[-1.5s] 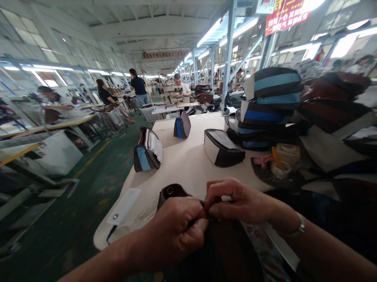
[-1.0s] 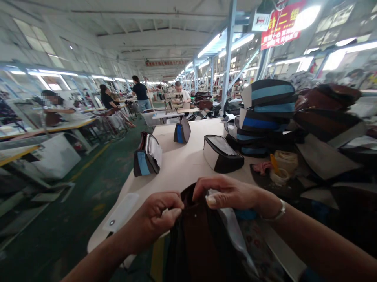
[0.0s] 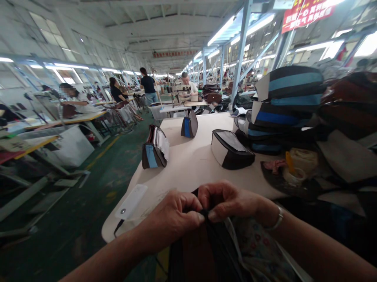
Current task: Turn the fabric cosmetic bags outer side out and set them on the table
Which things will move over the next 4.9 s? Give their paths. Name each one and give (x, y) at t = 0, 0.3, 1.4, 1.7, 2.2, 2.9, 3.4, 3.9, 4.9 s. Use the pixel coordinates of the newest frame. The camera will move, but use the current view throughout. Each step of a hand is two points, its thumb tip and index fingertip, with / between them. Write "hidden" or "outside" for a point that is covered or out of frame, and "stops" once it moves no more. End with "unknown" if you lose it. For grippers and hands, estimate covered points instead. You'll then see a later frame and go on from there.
black fabric bag with brown stripe: (205, 251) (206, 247) (206, 248) (204, 249) (205, 241) (212, 247) (210, 237) (213, 217) (233, 137)
left hand: (203, 220)/(198, 224) (209, 219)/(199, 225) (207, 217)/(200, 224) (201, 217)/(199, 225) (200, 213)/(198, 226) (208, 225)/(195, 234) (198, 205)/(188, 225) (197, 188)/(185, 209) (148, 148)/(144, 148)
right hand: (213, 226)/(208, 211) (209, 219)/(208, 213) (210, 211)/(205, 211) (206, 209)/(206, 213) (208, 211)/(206, 212) (218, 213)/(211, 216) (211, 215)/(219, 218) (225, 234)/(237, 232) unknown

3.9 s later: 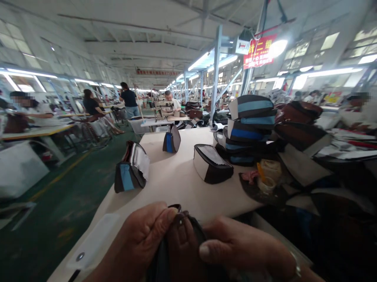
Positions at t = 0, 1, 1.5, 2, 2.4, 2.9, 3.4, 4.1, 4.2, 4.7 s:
black fabric bag with brown stripe: (181, 251) (211, 157) (215, 146) (218, 151) stops
black fabric bag with light blue stripe: (132, 169) (131, 166) (162, 185) (163, 207) (162, 237) (208, 280) outside outside (204, 281) (204, 280)
left hand: (174, 213)/(162, 240) (125, 167)/(120, 167) (167, 183)/(164, 189) (173, 234)/(173, 202) (193, 280)/(186, 227) (211, 279)/(198, 276) (202, 271)/(192, 267) (197, 256)/(190, 265) (192, 250)/(188, 262) (188, 239)/(191, 248)

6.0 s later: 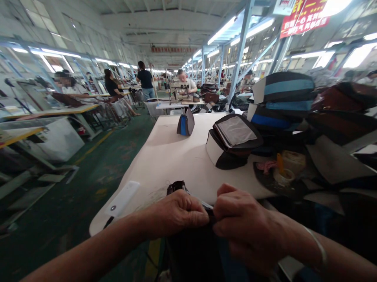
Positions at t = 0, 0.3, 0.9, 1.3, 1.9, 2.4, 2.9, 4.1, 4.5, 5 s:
black fabric bag with light blue stripe: (206, 247) (211, 246) (206, 232) (183, 251) (184, 248) (186, 248) (187, 245) (188, 253) (189, 257) (188, 252)
left hand: (212, 223)/(199, 233) (207, 225)/(196, 235) (187, 196)/(183, 207) (193, 216)/(187, 205) (193, 221)/(185, 226) (185, 216)/(188, 222) (189, 217)/(186, 224) (200, 214)/(196, 230) (192, 227)/(183, 238) (189, 220)/(186, 232)
right hand: (228, 237)/(230, 242) (216, 215)/(218, 220) (216, 207)/(205, 195) (190, 266)/(188, 222) (194, 229)/(197, 216) (200, 211)/(196, 212) (198, 217)/(195, 208) (214, 238)/(203, 238) (202, 213)/(200, 217) (199, 227)/(213, 228)

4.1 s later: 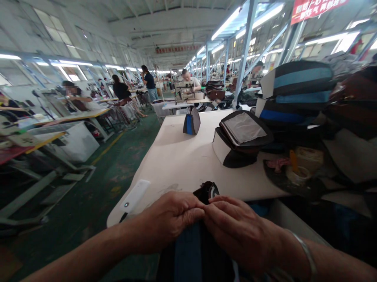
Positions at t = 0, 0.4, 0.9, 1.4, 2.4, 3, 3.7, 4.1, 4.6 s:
black fabric bag with light blue stripe: (194, 249) (195, 253) (195, 248) (192, 239) (223, 226) (184, 229) (199, 236) (201, 234) (203, 231)
left hand: (206, 212)/(203, 227) (199, 224)/(189, 235) (195, 217)/(193, 229) (185, 201)/(179, 220) (206, 200)/(196, 196) (175, 178)/(166, 193) (218, 216)/(211, 219) (211, 214)/(209, 220) (210, 210)/(210, 212)
right hand: (220, 235)/(209, 235) (207, 210)/(206, 215) (205, 224)/(219, 226) (214, 213)/(211, 209) (202, 200)/(209, 201) (221, 225)/(216, 207) (225, 231)/(216, 201) (218, 217)/(216, 207) (220, 206)/(218, 206)

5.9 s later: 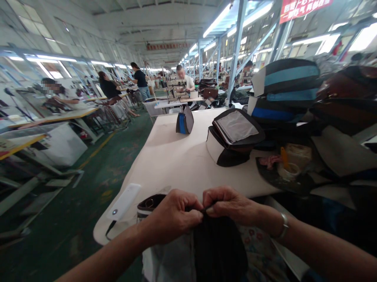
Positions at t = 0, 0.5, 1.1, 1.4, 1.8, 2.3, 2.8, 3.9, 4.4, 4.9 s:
black fabric bag with light blue stripe: (193, 245) (192, 249) (192, 250) (192, 252) (199, 258) (205, 272) (191, 270) (196, 252) (198, 249) (198, 244)
left hand: (199, 218)/(202, 223) (192, 217)/(197, 221) (189, 218)/(196, 220) (207, 213)/(196, 231) (208, 237)/(204, 243) (176, 229)/(172, 234) (201, 237)/(189, 235) (199, 216)/(191, 224) (204, 214)/(192, 220) (197, 211)/(196, 221)
right hand: (210, 215)/(211, 216) (210, 214)/(207, 213) (211, 214)/(207, 220) (217, 219)/(211, 228) (229, 233)/(223, 228) (226, 231)/(219, 210) (205, 234)/(203, 224) (206, 218)/(203, 214) (208, 213)/(203, 209) (206, 209)/(204, 206)

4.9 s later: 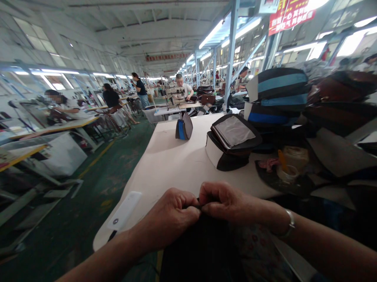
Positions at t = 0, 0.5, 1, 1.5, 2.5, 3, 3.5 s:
black fabric bag with light blue stripe: (199, 247) (197, 253) (197, 257) (199, 255) (206, 252) (211, 254) (187, 207)
left hand: (197, 214)/(197, 225) (200, 205)/(192, 227) (200, 224)/(187, 238) (199, 197)/(191, 223) (206, 221)/(192, 227) (205, 223)/(197, 229) unknown
right hand: (206, 213)/(204, 209) (213, 222)/(204, 222) (208, 205)/(207, 215) unknown

